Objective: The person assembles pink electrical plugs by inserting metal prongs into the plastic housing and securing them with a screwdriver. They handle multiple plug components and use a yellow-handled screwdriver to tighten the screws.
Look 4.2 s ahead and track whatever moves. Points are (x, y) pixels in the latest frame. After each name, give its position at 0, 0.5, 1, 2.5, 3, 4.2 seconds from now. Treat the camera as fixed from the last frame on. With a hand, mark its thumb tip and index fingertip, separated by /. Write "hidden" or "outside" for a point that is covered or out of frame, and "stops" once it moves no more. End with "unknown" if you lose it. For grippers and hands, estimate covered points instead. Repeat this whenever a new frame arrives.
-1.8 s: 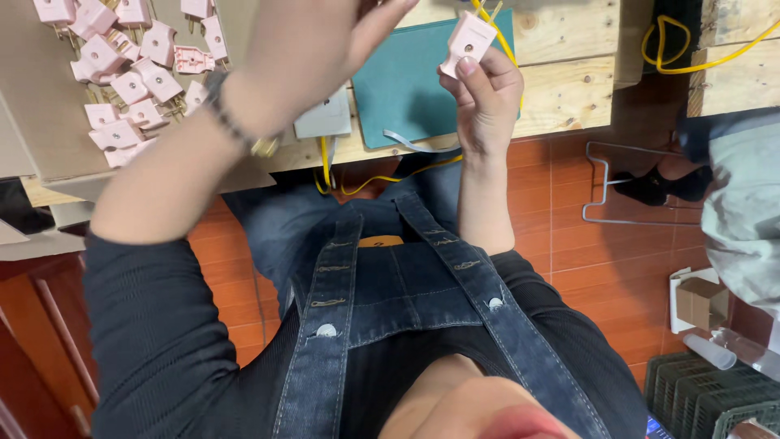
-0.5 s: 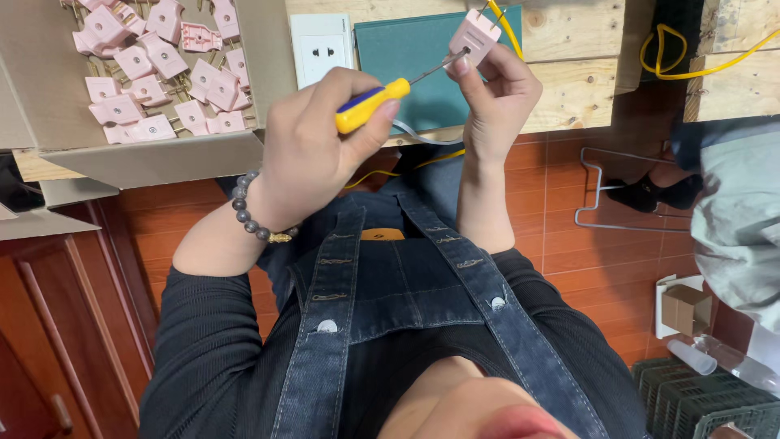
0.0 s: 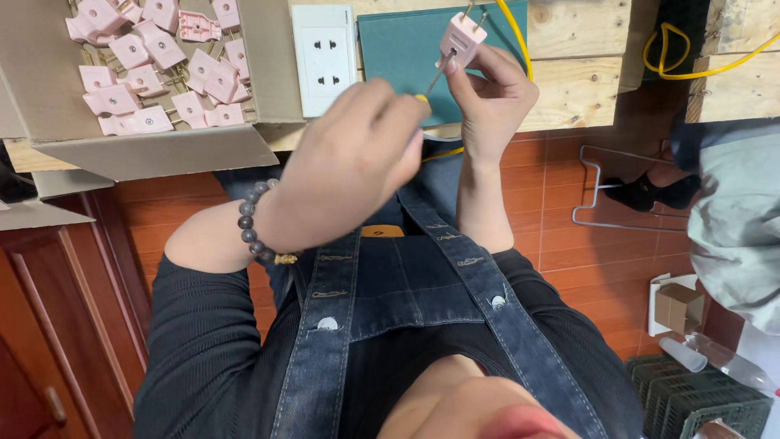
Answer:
yellow-handled screwdriver: (422, 99) (413, 98) (403, 98) (418, 99) (412, 98) (410, 105)
pink two-prong plug: (462, 40) (478, 34) (494, 34) (484, 37) (483, 44) (487, 48)
left hand: (411, 122)/(405, 125) (398, 100)/(405, 117) (400, 108)/(435, 79) (420, 111)/(409, 95) (408, 110)/(403, 94) (408, 117)/(401, 101)
right hand: (445, 64)/(451, 59) (458, 58)/(470, 46) (472, 55)/(478, 47) (475, 60)/(470, 58) (479, 62)/(471, 59) (483, 64)/(476, 54)

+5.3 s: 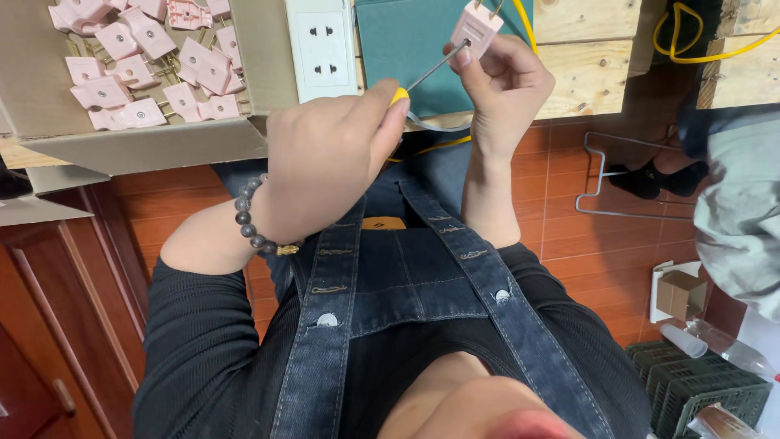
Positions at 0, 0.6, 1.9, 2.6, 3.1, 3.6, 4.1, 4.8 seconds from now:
yellow-handled screwdriver: (401, 95) (379, 102) (414, 81) (434, 62) (433, 102) (441, 100) (429, 60) (412, 68)
pink two-prong plug: (475, 29) (477, 35) (488, 21) outside outside outside outside outside
left hand: (401, 103)/(388, 97) (386, 83)/(419, 66) (403, 82)/(474, 57) (446, 108)/(426, 40) (424, 126)/(406, 94) (441, 124)/(427, 89) (423, 76)/(416, 51) (397, 83)/(458, 50)
right hand: (456, 53)/(464, 50) (457, 57)/(476, 60) (469, 43)/(485, 47) outside (531, 25)/(532, 14) (513, 25)/(518, 19) (489, 17)/(501, 8) (471, 25)/(486, 20)

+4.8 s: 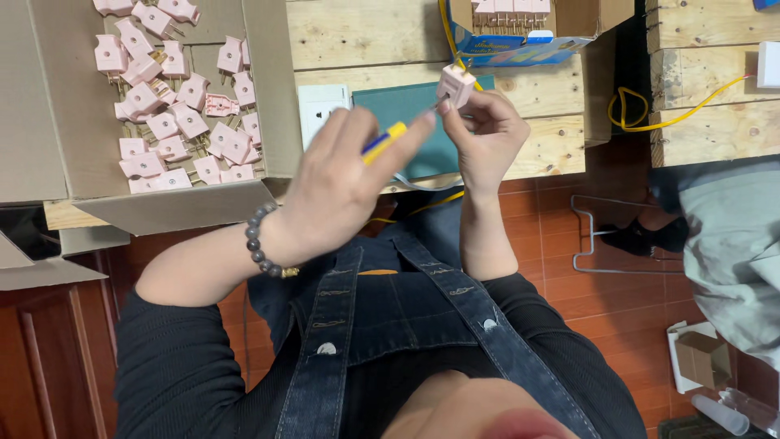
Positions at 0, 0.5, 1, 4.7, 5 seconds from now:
yellow-handled screwdriver: (392, 134) (381, 127) (396, 131) (139, 95) (134, 95)
left hand: (383, 146)/(425, 121) (362, 139)/(407, 114) (365, 140)/(398, 110) (149, 130)/(118, 113) (148, 132)/(119, 114)

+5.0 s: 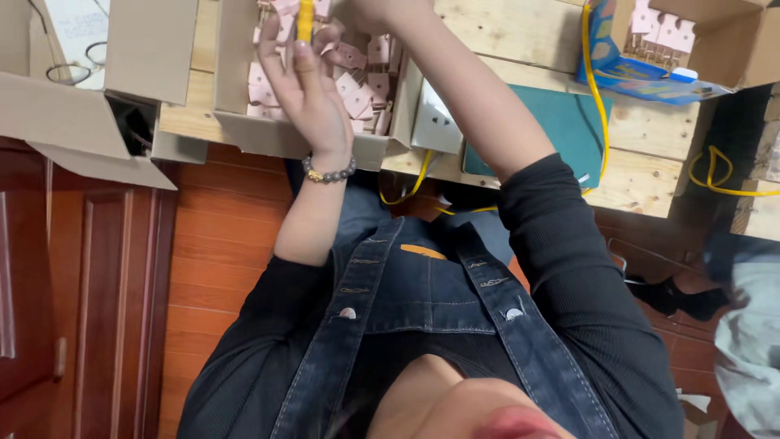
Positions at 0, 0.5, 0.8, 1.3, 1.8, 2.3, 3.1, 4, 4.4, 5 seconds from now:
yellow-handled screwdriver: (305, 15) (314, 8) (308, 14) (389, 50) (514, 113) (527, 119) (538, 131) (550, 118) (541, 120) (540, 112)
pink two-prong plug: hidden hidden hidden (546, 91) (597, 99) (580, 91) (582, 96) (602, 91) (618, 94) (609, 106)
left hand: (303, 57)/(283, 31) (309, 46)/(293, 23) (304, 38)/(292, 15) (381, 57)/(387, 48) (505, 130)/(502, 108) (522, 133)/(526, 118) (535, 150)/(535, 125) (551, 139)/(536, 117) (536, 121)/(526, 143) (525, 127)/(525, 111)

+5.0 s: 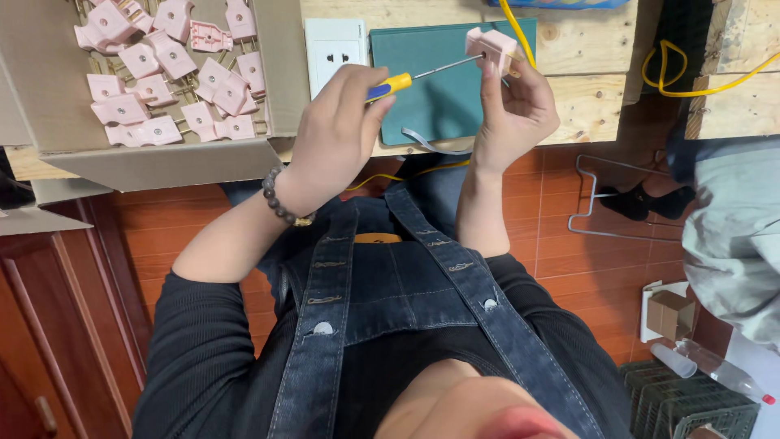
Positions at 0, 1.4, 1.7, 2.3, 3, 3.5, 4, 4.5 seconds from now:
yellow-handled screwdriver: (400, 82) (403, 110) (411, 108) (415, 104) (403, 106) (409, 107) (407, 105) (401, 102)
pink two-prong plug: (491, 50) (479, 64) (482, 63) (484, 65) (473, 67) (476, 64) (470, 65) (468, 65)
left hand: (388, 103)/(383, 84) (398, 125)/(389, 94) (405, 128)/(404, 107) (397, 125)/(404, 105) (403, 120)/(368, 118) (413, 131)/(371, 116) (412, 117)/(368, 115) (415, 124)/(377, 100)
right hand: (485, 70)/(506, 66) (478, 82)/(498, 77) (480, 82)/(501, 78) (482, 81)/(499, 74) (472, 82)/(491, 76) (475, 78)/(494, 71) (471, 79)/(488, 69) (470, 77)/(486, 66)

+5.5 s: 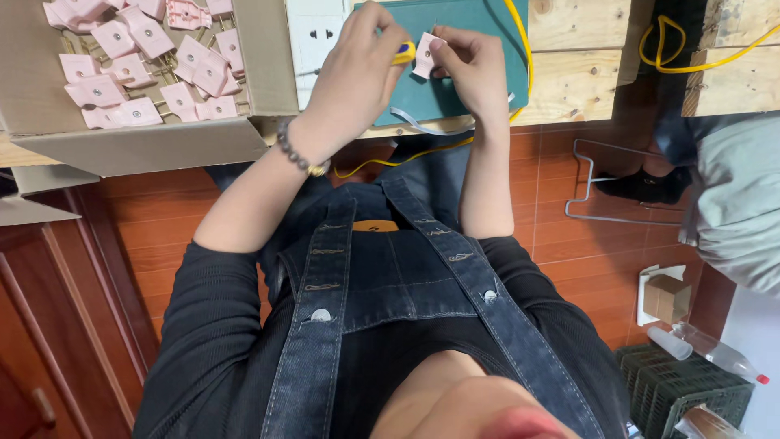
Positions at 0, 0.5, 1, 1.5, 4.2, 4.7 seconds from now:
yellow-handled screwdriver: (403, 52) (373, 47) (376, 39) hidden (433, 39) (433, 41)
left hand: (404, 64)/(397, 54) (421, 80)/(417, 45) (421, 84)/(418, 47) unknown
right hand: (432, 47)/(426, 38) (444, 57)/(440, 35) (422, 80)/(435, 44) (419, 84)/(436, 45) stops

